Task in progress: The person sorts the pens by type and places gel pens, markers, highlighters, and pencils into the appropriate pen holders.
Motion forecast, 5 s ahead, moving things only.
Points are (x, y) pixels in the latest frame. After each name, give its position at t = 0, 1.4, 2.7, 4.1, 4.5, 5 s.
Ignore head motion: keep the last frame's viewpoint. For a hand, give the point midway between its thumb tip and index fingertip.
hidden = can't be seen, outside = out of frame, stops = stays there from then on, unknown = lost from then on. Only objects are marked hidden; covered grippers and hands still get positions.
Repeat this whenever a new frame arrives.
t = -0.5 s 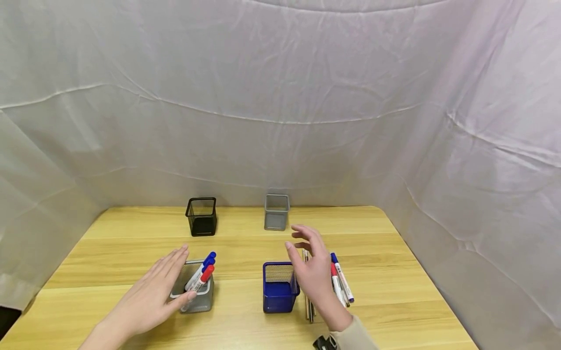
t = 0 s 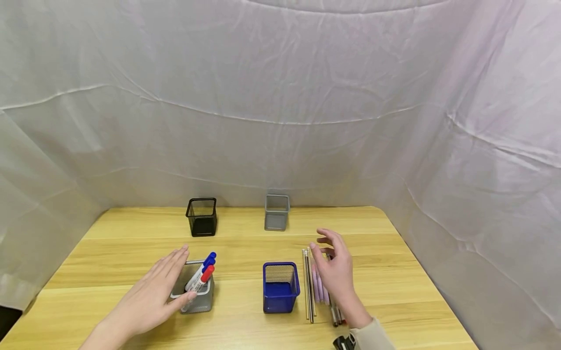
white marker with red cap: hidden (339, 294) (338, 287) (325, 275) (321, 271) (310, 267)
right hand: (315, 237) (332, 268) (332, 261) (322, 247) (318, 244) (311, 241)

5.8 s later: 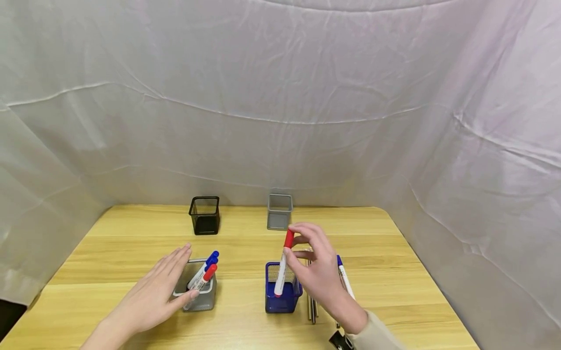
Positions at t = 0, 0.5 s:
white marker with red cap: (284, 263) (264, 261)
right hand: (288, 239) (271, 239)

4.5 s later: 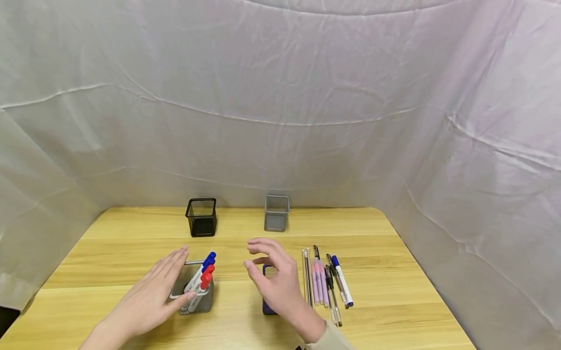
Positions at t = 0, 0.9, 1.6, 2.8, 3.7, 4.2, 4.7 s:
right hand: (248, 255) (302, 237) (333, 247) (341, 263) (342, 261) (342, 254) (337, 249)

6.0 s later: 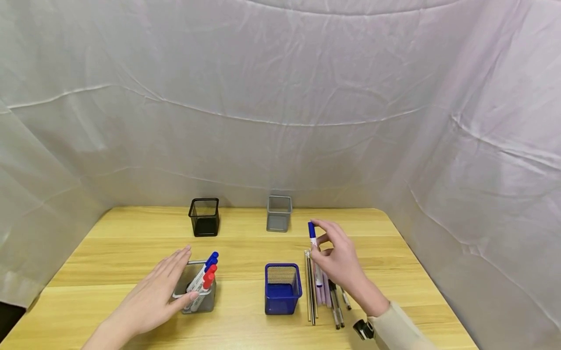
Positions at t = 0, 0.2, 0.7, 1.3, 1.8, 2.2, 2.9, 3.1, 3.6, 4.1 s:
white marker with blue cap: (316, 255) (307, 252) (288, 248) (266, 249) (248, 251) (230, 253) (213, 257) (211, 260) (201, 277) (196, 287)
right hand: (314, 234) (305, 231) (288, 227) (264, 230) (247, 232) (232, 234) (219, 238) (218, 240) (208, 259) (206, 271)

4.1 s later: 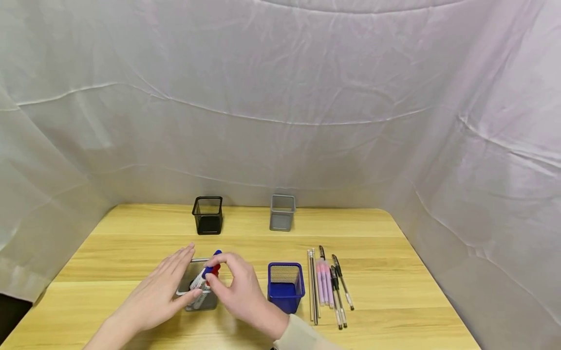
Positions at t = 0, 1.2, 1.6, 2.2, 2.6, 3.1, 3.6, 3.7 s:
left hand: (200, 268) (199, 268) (199, 267) (194, 253) (191, 237) (193, 222) (197, 210) (198, 208)
right hand: (209, 269) (216, 269) (244, 252) (295, 238) (322, 234) (336, 239) (337, 249) (337, 250)

